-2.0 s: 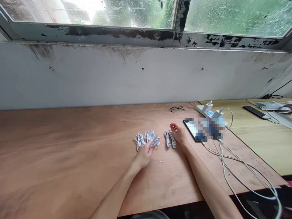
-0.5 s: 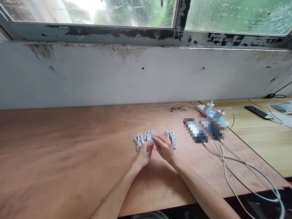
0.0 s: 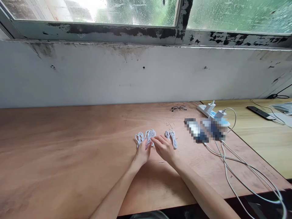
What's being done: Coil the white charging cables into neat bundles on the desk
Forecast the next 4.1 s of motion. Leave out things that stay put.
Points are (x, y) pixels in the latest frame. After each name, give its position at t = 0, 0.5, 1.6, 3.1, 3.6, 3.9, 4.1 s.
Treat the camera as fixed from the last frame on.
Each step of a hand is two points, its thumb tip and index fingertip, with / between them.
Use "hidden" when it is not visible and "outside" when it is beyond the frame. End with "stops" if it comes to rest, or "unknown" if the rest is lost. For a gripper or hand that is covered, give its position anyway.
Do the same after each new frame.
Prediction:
right hand: (156, 142)/(149, 141) (154, 142)/(148, 143) (152, 142)/(151, 145) (152, 142)/(156, 149) (153, 142)/(153, 147) (152, 141)/(155, 148) (153, 141)/(156, 147)

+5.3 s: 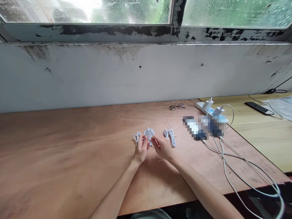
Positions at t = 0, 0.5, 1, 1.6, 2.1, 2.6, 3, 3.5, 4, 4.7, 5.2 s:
right hand: (153, 140)/(152, 144) (152, 141)/(152, 145) (151, 140)/(153, 147) (152, 141)/(153, 146) (151, 140)/(154, 146) (154, 136)/(157, 144) (154, 140)/(153, 143) (153, 139)/(155, 145) (153, 140)/(154, 144) (157, 133)/(155, 139) (155, 139)/(154, 142)

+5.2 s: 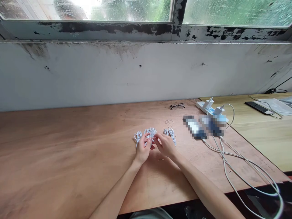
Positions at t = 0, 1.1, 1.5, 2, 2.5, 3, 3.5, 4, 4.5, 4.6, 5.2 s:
white charging cable: (152, 135) (158, 135) (164, 136) (164, 137) (163, 132) stops
left hand: (152, 137)/(151, 134) (153, 139)/(155, 135) (148, 137)/(149, 136) (147, 137)/(149, 136) (147, 138)/(149, 136) (147, 138)/(149, 136) (148, 141)/(148, 136) (145, 140)/(144, 141) (142, 139)/(142, 139) (142, 138)/(142, 139) (145, 138)/(145, 141)
right hand: (155, 139)/(154, 141) (158, 133)/(160, 136) (163, 133)/(164, 131) (161, 133)/(161, 131) (154, 140)/(154, 138) (153, 140)/(154, 136) (157, 137)/(154, 130) (154, 137)/(155, 136) (155, 139)/(157, 139) (155, 140)/(157, 139) (156, 137)/(155, 132)

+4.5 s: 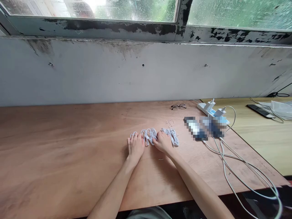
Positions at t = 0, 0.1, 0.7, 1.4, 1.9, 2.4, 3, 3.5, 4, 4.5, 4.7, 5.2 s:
white charging cable: (153, 136) (153, 135) (156, 133) (170, 124) (165, 126) (162, 128) (160, 130) (159, 131) (156, 134) (155, 136) (156, 135) (163, 129)
left hand: (142, 138)/(142, 138) (143, 137)/(143, 138) (146, 137)/(145, 140) (144, 137)/(144, 140) (146, 137)/(146, 139) (145, 135)/(145, 131) (150, 138)/(154, 135) (152, 137)/(153, 136) (147, 135)/(149, 138) (146, 139)/(148, 140) (146, 139)/(146, 142) (146, 136)/(147, 134)
right hand: (155, 138)/(157, 138) (155, 139)/(157, 139) (156, 136)/(156, 132) (169, 125)/(166, 129) (163, 127)/(163, 129) (158, 130)/(159, 130) (156, 133)/(157, 133) (156, 135)/(156, 134) (154, 138)/(154, 137) (154, 139)/(153, 138) (154, 140)/(154, 139) (161, 132)/(163, 131)

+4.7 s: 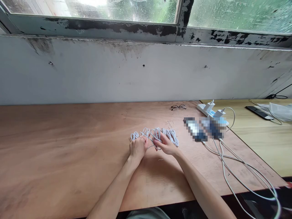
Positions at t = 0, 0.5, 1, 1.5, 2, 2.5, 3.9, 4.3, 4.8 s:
white charging cable: (157, 135) (166, 129) (168, 127) (165, 129) (169, 126) (173, 125) (165, 128) (172, 126) (163, 133)
left hand: (145, 140)/(145, 143) (146, 136)/(147, 134) (152, 139)/(150, 132) (149, 135)/(149, 134) (144, 133)/(144, 132) (141, 133)/(143, 132) (150, 137)/(155, 136) (146, 136)/(151, 134) (148, 135)/(150, 138)
right hand: (154, 140)/(154, 140) (161, 132)/(163, 132) (164, 130)/(166, 130) (162, 132)/(163, 132) (166, 128)/(168, 128) (169, 127)/(171, 127) (161, 132)/(163, 130) (166, 128)/(168, 126) (160, 136)/(160, 133)

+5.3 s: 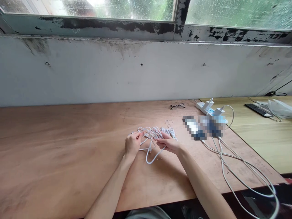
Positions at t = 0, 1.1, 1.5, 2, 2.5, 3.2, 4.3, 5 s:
white charging cable: (156, 135) (165, 125) (158, 129) (154, 131) (150, 133) (155, 129) stops
left hand: (142, 133)/(142, 139) (149, 138)/(152, 139) (151, 135)/(152, 135) (156, 132)/(156, 132) (153, 133)/(153, 132) (148, 131)/(147, 131) (134, 124)/(133, 125) (125, 122)/(125, 121)
right hand: (156, 140)/(155, 136) (162, 130)/(161, 123) (156, 132)/(154, 128) (154, 132)/(151, 133) (153, 133)/(148, 132) (160, 128)/(159, 131) (172, 122)/(171, 122) (177, 121)/(176, 123)

